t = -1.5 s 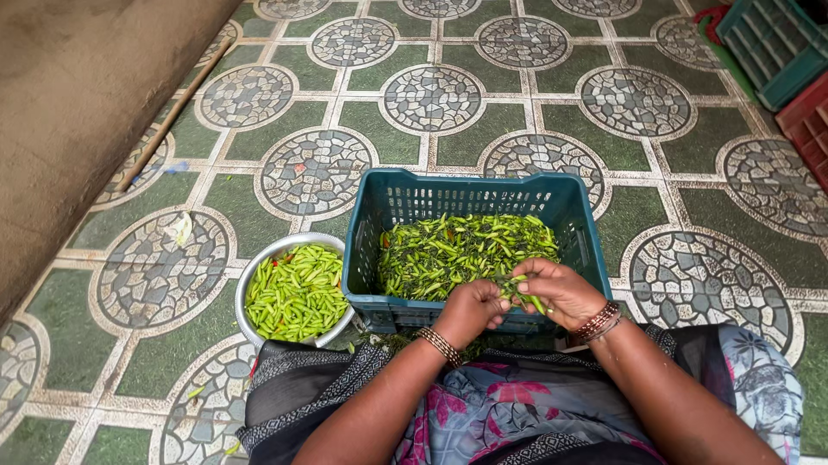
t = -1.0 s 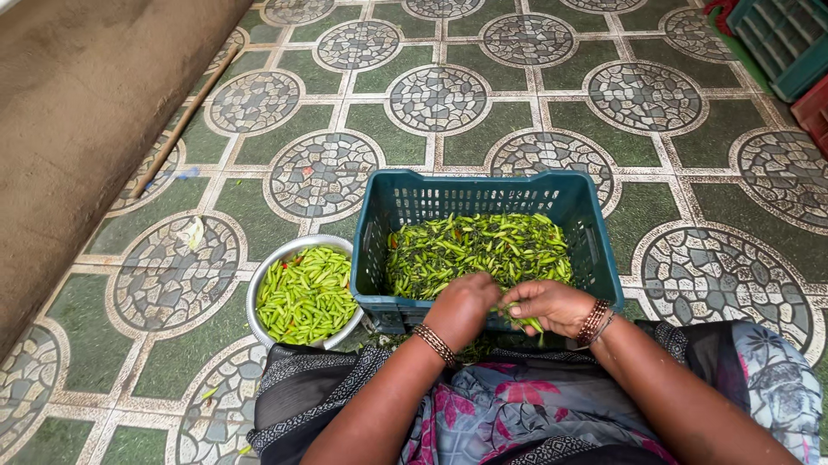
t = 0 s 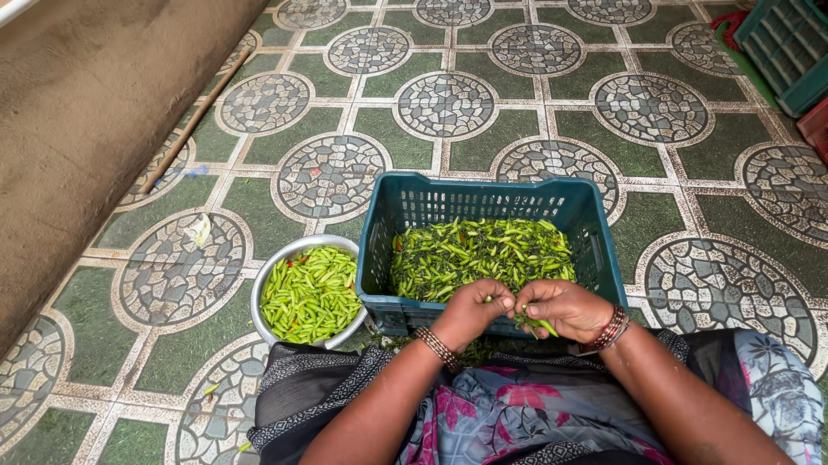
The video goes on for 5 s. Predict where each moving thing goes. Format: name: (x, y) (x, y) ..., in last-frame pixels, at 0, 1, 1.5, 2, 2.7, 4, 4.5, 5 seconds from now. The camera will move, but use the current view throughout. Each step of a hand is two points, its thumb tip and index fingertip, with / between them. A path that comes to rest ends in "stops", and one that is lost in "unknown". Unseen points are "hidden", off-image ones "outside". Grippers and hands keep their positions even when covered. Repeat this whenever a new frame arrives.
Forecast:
handful of green chilies: (530, 319) (510, 311) (518, 320) (527, 307) (515, 331) (519, 310) (512, 321) (522, 313)
left hand: (511, 302)/(511, 304) (499, 292)/(494, 305) (474, 286)/(479, 282) (508, 298)/(503, 290) (496, 284)/(490, 281) (493, 310)/(497, 306) (468, 279)/(479, 278) (508, 313)/(507, 300)
right hand: (531, 308)/(523, 309) (507, 310)/(504, 305) (506, 317)/(499, 310) (526, 287)/(514, 293) (522, 335)/(495, 317) (512, 313)/(510, 313) (511, 336)/(488, 311) (522, 301)/(503, 281)

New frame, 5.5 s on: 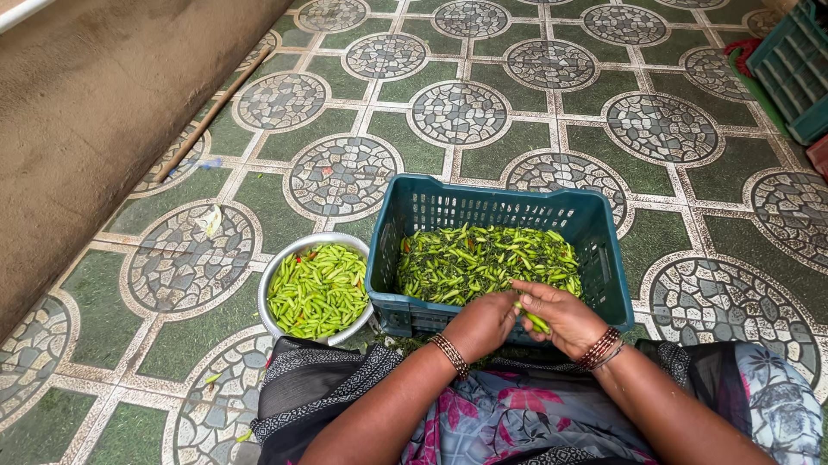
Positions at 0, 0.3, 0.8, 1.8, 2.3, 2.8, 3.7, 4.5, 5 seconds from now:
handful of green chilies: (532, 316) (527, 315) (513, 311) (520, 306) (536, 335) (533, 322) (525, 300) (524, 308) (520, 308)
left hand: (516, 311)/(519, 303) (492, 301)/(495, 290) (504, 309)/(505, 308) (509, 308)/(511, 303) (349, 241)/(333, 228) (506, 330)/(495, 329) (525, 322)/(531, 330) (513, 309)/(520, 318) (465, 275)/(469, 267)
right hand: (526, 300)/(512, 289) (527, 323)/(514, 304) (512, 318)/(518, 321) (512, 310)/(515, 318) (513, 325)/(517, 331) (523, 298)/(524, 303) (521, 298)/(525, 295) (524, 294)/(520, 296) (512, 308)/(509, 307)

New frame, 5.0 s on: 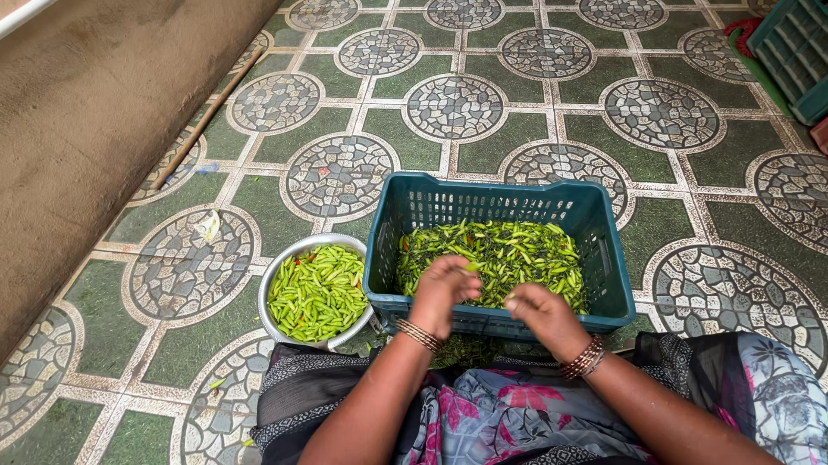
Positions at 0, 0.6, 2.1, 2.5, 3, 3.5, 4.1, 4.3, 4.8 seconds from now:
handful of green chilies: (521, 303) (517, 303) (520, 297) (521, 304) (384, 248) hidden hidden hidden hidden
left hand: (464, 272)/(468, 264) (502, 299)/(501, 292) (505, 300)/(498, 311) (521, 313)/(517, 321) (385, 253)/(379, 258) (349, 239)/(326, 231) (403, 282)/(386, 269) (422, 291)/(409, 276) (430, 298)/(420, 288)
right hand: (513, 304)/(510, 303) (522, 296)/(518, 293) (527, 290)/(524, 279) (518, 296)/(517, 292) (508, 315)/(504, 311) (490, 341)/(478, 330) (511, 324)/(525, 279) (507, 324)/(498, 276) (523, 278)/(521, 267)

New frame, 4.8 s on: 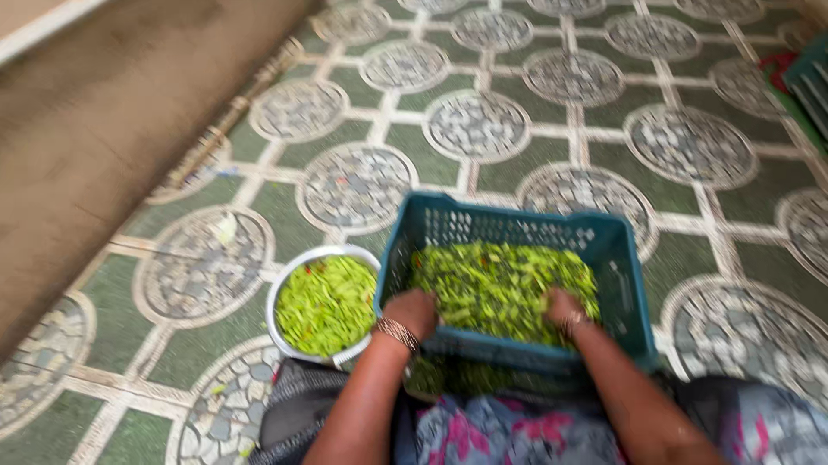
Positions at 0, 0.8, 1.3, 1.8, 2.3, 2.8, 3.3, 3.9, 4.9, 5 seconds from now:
handful of green chilies: (556, 300) (560, 335) (561, 335) (583, 329) (571, 334) (569, 335) (542, 356) (530, 360) (525, 355) (525, 351)
left hand: (439, 320)/(429, 309) (543, 344)/(535, 338) (540, 329)/(541, 340) (541, 343)/(537, 330) (545, 348)/(528, 347) (506, 309)/(499, 306) (531, 329)/(530, 328) (509, 330)/(497, 327) (520, 347)/(517, 341) (519, 340)/(515, 336)
right hand: (536, 306)/(534, 295) (559, 337)/(558, 328) (558, 336)/(558, 328) (591, 325)/(587, 319) (573, 332)/(571, 323) (569, 333)/(564, 325) (541, 356)/(533, 351) (519, 360)/(516, 358) (510, 362)/(506, 354) (513, 357)/(510, 352)

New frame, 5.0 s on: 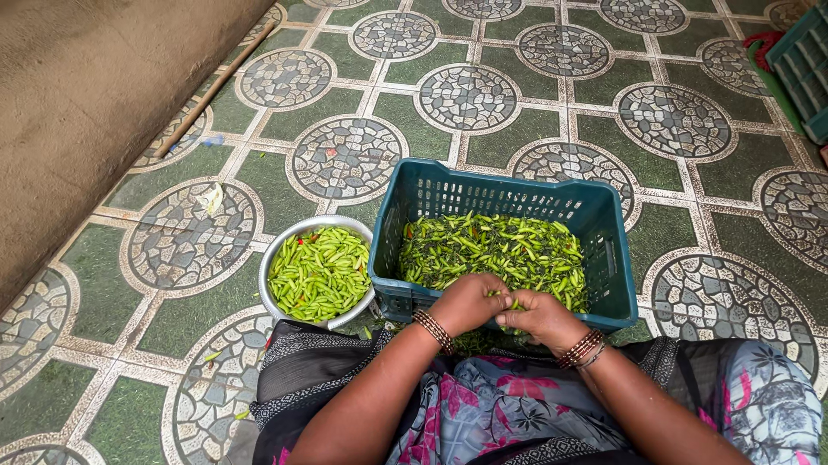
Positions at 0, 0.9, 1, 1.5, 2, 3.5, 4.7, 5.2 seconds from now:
left hand: (509, 302)/(504, 299) (507, 291)/(507, 293) (508, 289)/(507, 296) (499, 290)/(501, 296) (495, 286)/(492, 294) (496, 310)/(491, 307) (474, 275)/(479, 277) (499, 288)/(501, 288)
right hand: (502, 319)/(499, 315) (501, 315)/(498, 308) (498, 314)/(502, 309) (503, 310)/(509, 304) (504, 307)/(507, 295) (503, 315)/(510, 310) (502, 309)/(500, 313) (502, 310)/(500, 305)

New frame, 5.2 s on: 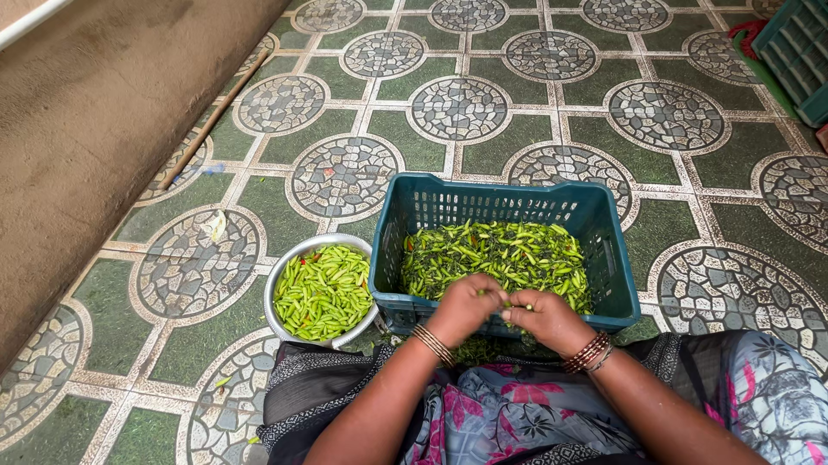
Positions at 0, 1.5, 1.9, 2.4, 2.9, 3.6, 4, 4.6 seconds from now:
handful of green chilies: (521, 319) (547, 300) (520, 304) (521, 308) (517, 316) (501, 311) stops
left hand: (501, 295)/(503, 295) (510, 312)/(505, 312) (504, 315)/(505, 313) (507, 320)/(509, 314) (505, 328)/(516, 315) (513, 338)/(513, 324) (484, 290)/(491, 288) (488, 296)/(489, 300)
right hand: (507, 316)/(504, 312) (544, 273)/(530, 281) (534, 277)/(504, 283) (532, 280)/(503, 284) (522, 286)/(505, 294) (516, 290)/(492, 302) (511, 287)/(486, 300) (502, 304)/(497, 304)

